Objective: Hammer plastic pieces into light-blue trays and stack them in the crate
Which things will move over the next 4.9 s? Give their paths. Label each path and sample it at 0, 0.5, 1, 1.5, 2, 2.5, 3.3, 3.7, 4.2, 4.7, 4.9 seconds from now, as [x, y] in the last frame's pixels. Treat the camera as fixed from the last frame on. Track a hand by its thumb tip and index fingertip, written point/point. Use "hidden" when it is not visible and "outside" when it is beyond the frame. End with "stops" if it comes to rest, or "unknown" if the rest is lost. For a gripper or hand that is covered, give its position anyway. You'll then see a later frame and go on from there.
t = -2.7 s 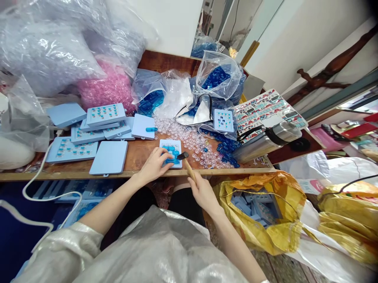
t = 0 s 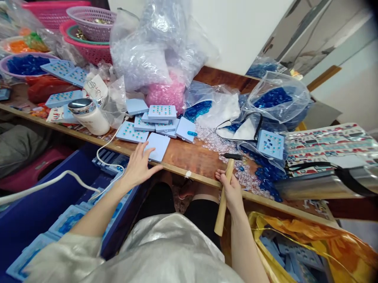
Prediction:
wooden-handled hammer: [226, 189] [227, 188] [235, 188] [241, 176] [241, 177] [239, 178] [230, 170] [221, 164] [233, 175] [232, 178] [233, 178]
light-blue tray with small teal studs: [156, 147] [191, 151] [213, 160] [205, 162] [212, 164] stops
small oblong blue plastic piece: [192, 134] [192, 134] [192, 134] [196, 136] [201, 135] [212, 139] stops
left hand: [160, 169]/[157, 156] [198, 145]/[190, 149] [214, 147]/[206, 150] [210, 146]/[205, 147] [205, 147]/[208, 148] [213, 154]/[213, 154] [210, 155]/[210, 154] [209, 156]/[211, 149] [206, 147]/[209, 148] [202, 145]/[205, 145] [204, 145]/[204, 144]
right hand: [221, 174]/[219, 171] [222, 175]/[220, 171] [235, 177]/[231, 176] [239, 160]/[235, 159] [241, 163]/[236, 163] [239, 163]/[235, 163] [228, 173]/[224, 167] [219, 170]/[218, 165] [229, 172]/[226, 168] stops

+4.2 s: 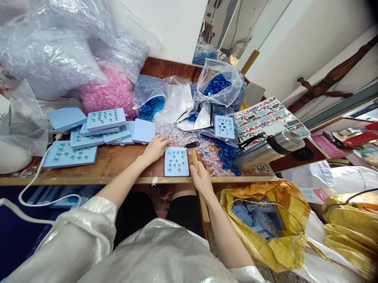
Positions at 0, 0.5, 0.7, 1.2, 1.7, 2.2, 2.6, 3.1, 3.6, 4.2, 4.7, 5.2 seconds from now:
wooden-handled hammer: [196, 167] [196, 170] [197, 170] [197, 170] [197, 170] [194, 164] [185, 161] [196, 166] stops
left hand: [167, 146]/[171, 146] [164, 144]/[167, 143] [165, 144]/[166, 143] [161, 147]/[164, 147] [164, 146]/[166, 143] [174, 153]/[178, 145] [172, 154]/[177, 145] [171, 145]/[173, 147] [173, 143]/[176, 144] [171, 141]/[173, 141] [180, 150]/[181, 148] [181, 154]/[180, 151]

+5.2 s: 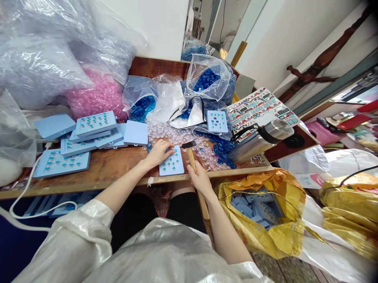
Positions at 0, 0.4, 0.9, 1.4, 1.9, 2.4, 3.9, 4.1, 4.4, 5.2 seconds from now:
wooden-handled hammer: [193, 164] [190, 160] [183, 158] [191, 162] [193, 162] [189, 160] [192, 162] [192, 162] [186, 162] [191, 162]
left hand: [174, 152]/[174, 149] [174, 152]/[171, 149] [169, 150]/[168, 147] [149, 150]/[152, 148] [176, 151]/[176, 149] [175, 152]/[177, 150] [178, 157]/[175, 155] [178, 157]/[176, 155] [177, 156]/[174, 154] [157, 145]/[160, 145]

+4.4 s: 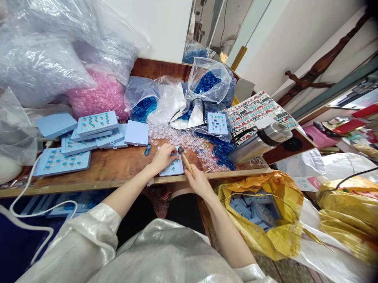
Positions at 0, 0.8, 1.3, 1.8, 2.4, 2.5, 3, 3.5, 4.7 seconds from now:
wooden-handled hammer: [187, 163] [192, 163] [194, 166] [193, 165] [193, 166] [192, 166] [192, 165] [190, 164] [202, 172]
left hand: [178, 157]/[175, 155] [159, 146]/[162, 146] [173, 161]/[172, 158] [170, 160]/[172, 158] [170, 160]/[175, 159] [170, 160]/[175, 159] [172, 160]/[173, 158] [172, 161]/[170, 157] [181, 153]/[183, 153]
right hand: [187, 170]/[184, 168] [189, 167]/[187, 166] [190, 168]/[188, 167] [189, 168]/[187, 167] [189, 169]/[187, 167] [189, 169]/[187, 168] [188, 169]/[187, 168] [186, 171]/[184, 169] [198, 169]/[194, 167]

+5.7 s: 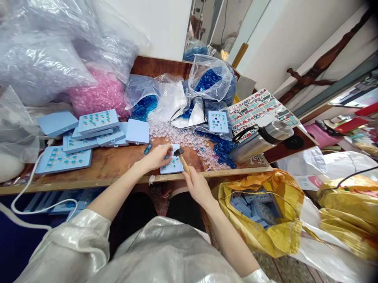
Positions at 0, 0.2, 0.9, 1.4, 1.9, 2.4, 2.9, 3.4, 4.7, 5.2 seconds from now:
wooden-handled hammer: [185, 164] [182, 164] [193, 161] [194, 163] [194, 163] [178, 167] [185, 162] [192, 165] [193, 166] [190, 167]
left hand: [170, 158]/[173, 152] [170, 158]/[172, 152] [153, 140]/[156, 143] [151, 142]/[153, 143] [162, 161]/[163, 157] [164, 164]/[165, 157] [159, 153]/[160, 150] [167, 154]/[168, 151] [168, 153]/[169, 151] [171, 161]/[170, 159]
right hand: [184, 172]/[183, 169] [183, 172]/[182, 172] [190, 163]/[187, 162] [190, 163]/[188, 162] [190, 164]/[187, 161] [180, 174]/[180, 170] [184, 170]/[183, 166] [191, 171]/[188, 169] [193, 171]/[190, 169] [189, 173]/[187, 170]

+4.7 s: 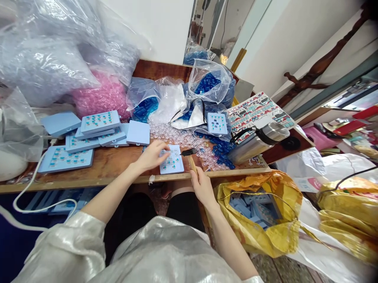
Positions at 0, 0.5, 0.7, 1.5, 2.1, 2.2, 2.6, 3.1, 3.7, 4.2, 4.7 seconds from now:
left hand: [168, 154]/[169, 152] [172, 162]/[171, 160] [172, 163]/[169, 161] [169, 159]/[168, 154] [157, 148]/[159, 148] [156, 149]/[158, 149] [160, 152]/[161, 148] [173, 161]/[176, 158] [173, 162]/[178, 154] [158, 141]/[162, 142] [166, 165]/[166, 162]

